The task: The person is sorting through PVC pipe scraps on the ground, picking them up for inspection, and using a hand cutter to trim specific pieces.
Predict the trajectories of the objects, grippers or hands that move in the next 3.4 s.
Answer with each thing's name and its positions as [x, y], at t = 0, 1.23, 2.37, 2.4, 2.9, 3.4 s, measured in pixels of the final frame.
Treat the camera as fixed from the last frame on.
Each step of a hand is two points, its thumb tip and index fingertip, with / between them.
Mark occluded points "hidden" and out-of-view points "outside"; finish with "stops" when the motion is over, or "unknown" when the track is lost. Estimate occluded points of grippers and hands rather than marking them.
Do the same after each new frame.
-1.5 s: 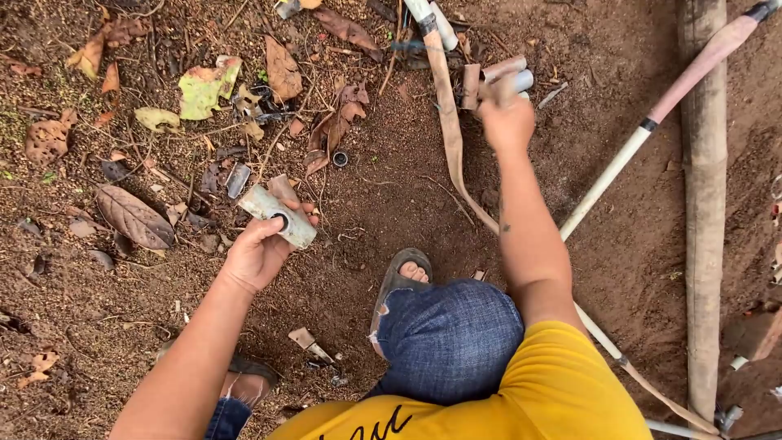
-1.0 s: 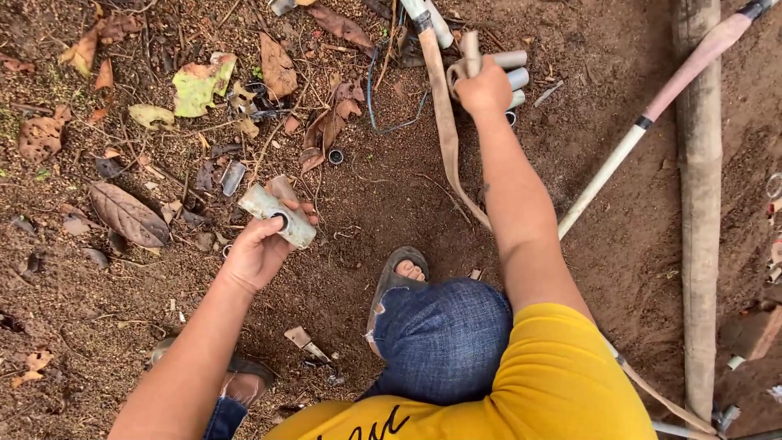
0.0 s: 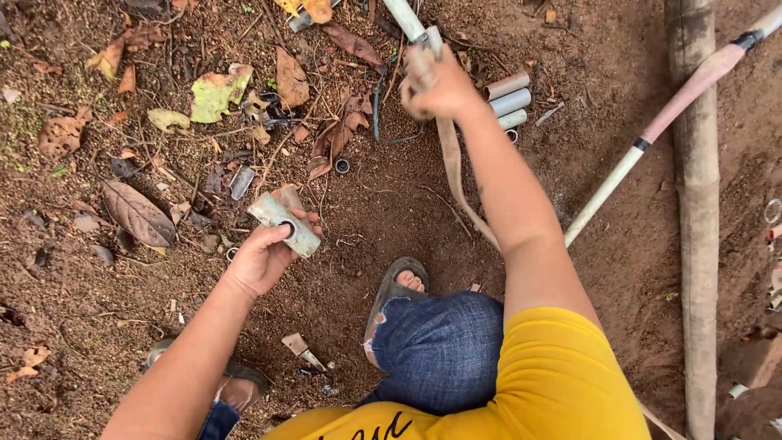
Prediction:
grey-green PVC tee fitting with scrap: [285, 222] [265, 233] [248, 247] [244, 247] [205, 259] hidden
bunch of tan and white pipe offcuts: [423, 61] hidden [432, 49] [429, 47] [221, 225] hidden
long flattened tan and white jointed pipe: [473, 215] [575, 178] [399, 238] stops
left hand: [291, 230]/[303, 216] [266, 236]/[274, 224] [258, 241]/[259, 229] [256, 243]/[257, 232] [199, 248]/[210, 251] outside
right hand: [414, 96]/[414, 71] [522, 88]/[511, 68] [424, 83]/[435, 59] [423, 83]/[435, 61] [214, 236]/[212, 230] unknown

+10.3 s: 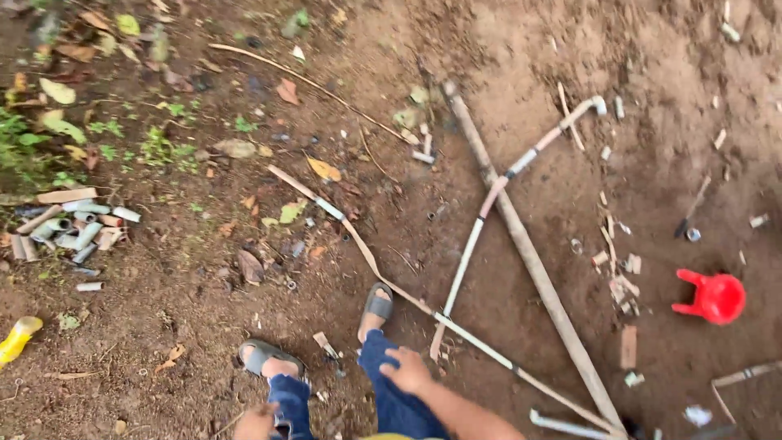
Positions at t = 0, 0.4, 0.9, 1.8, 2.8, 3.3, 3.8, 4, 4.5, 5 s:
short grey-brown pipe piece: [423, 158] [423, 158] [423, 158] [423, 158] [423, 158] [423, 158] [416, 158] [426, 168] [481, 224] [484, 211]
left hand: [273, 406]/[274, 409] [320, 350]/[313, 357] [294, 326]/[291, 333] [283, 234]/[275, 245] [361, 161]/[353, 159] [386, 129]/[388, 129] [420, 138]/[427, 139] [418, 137]/[426, 139] [417, 146]/[421, 150] [419, 154]/[421, 151]
right hand: [382, 367]/[387, 353] [497, 378]/[502, 376] [472, 324]/[470, 323] [498, 252]/[519, 248] [481, 206]/[501, 208] [417, 167]/[427, 158] [413, 161]/[417, 158] [421, 169]/[425, 169] [473, 225]/[483, 225] [476, 211]/[488, 211]

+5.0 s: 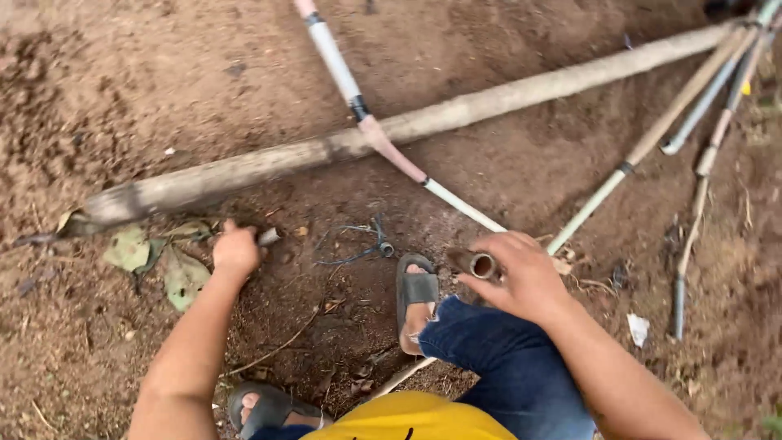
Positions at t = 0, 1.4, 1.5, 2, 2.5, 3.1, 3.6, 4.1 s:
short grey-brown pipe piece: [472, 263] outside outside outside outside outside outside hidden
bunch of pinkish-beige pipe scraps: [260, 237] hidden hidden outside outside outside outside hidden
left hand: [263, 247]/[256, 237] outside outside outside outside outside outside outside
right hand: [463, 274]/[472, 248] outside outside outside outside outside outside outside

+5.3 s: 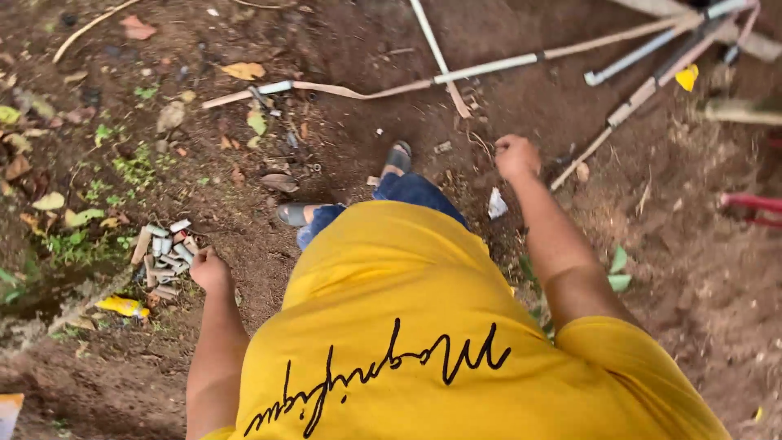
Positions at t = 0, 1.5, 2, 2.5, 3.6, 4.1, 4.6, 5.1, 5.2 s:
left hand: [210, 250]/[217, 249] [213, 24]/[221, 40] outside outside outside outside outside outside outside
right hand: [501, 148]/[495, 148] [493, 220]/[496, 211] [539, 120]/[537, 113] outside outside outside outside outside outside

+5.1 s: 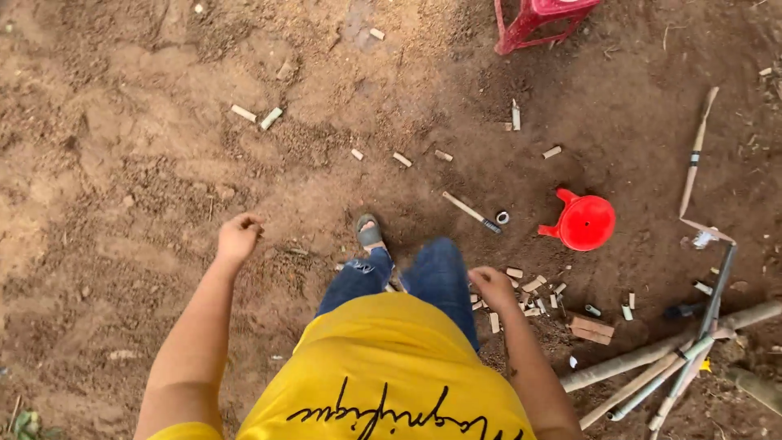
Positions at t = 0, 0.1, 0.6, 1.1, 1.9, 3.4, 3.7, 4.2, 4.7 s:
beige pipe offcut: [244, 112] [244, 112] [244, 112] [244, 112] [243, 126] hidden [279, 75] [277, 87] [282, 114]
pale green pipe coupling: [270, 119] [270, 119] [270, 119] [270, 119] [301, 134] [412, 164] [408, 165] [428, 155] [423, 159]
small whitish pipe scrap: [357, 154] [357, 154] [357, 154] [357, 154] [357, 154] [407, 162] [405, 161] hidden hidden
left hand: [258, 234]/[265, 227] [253, 210]/[260, 205] [249, 171]/[247, 175] [244, 127]/[246, 130] [244, 122]/[240, 125] [289, 85]/[282, 83] [285, 86]/[278, 81] [282, 92]/[277, 85] [286, 124]/[285, 121]
right hand: [469, 272]/[473, 278] [464, 245]/[470, 264] [446, 164]/[448, 165] [297, 139]/[296, 134] [301, 141]/[303, 137] [407, 167]/[414, 161] [409, 169]/[412, 165] [421, 157]/[427, 153] [417, 169]/[423, 162]

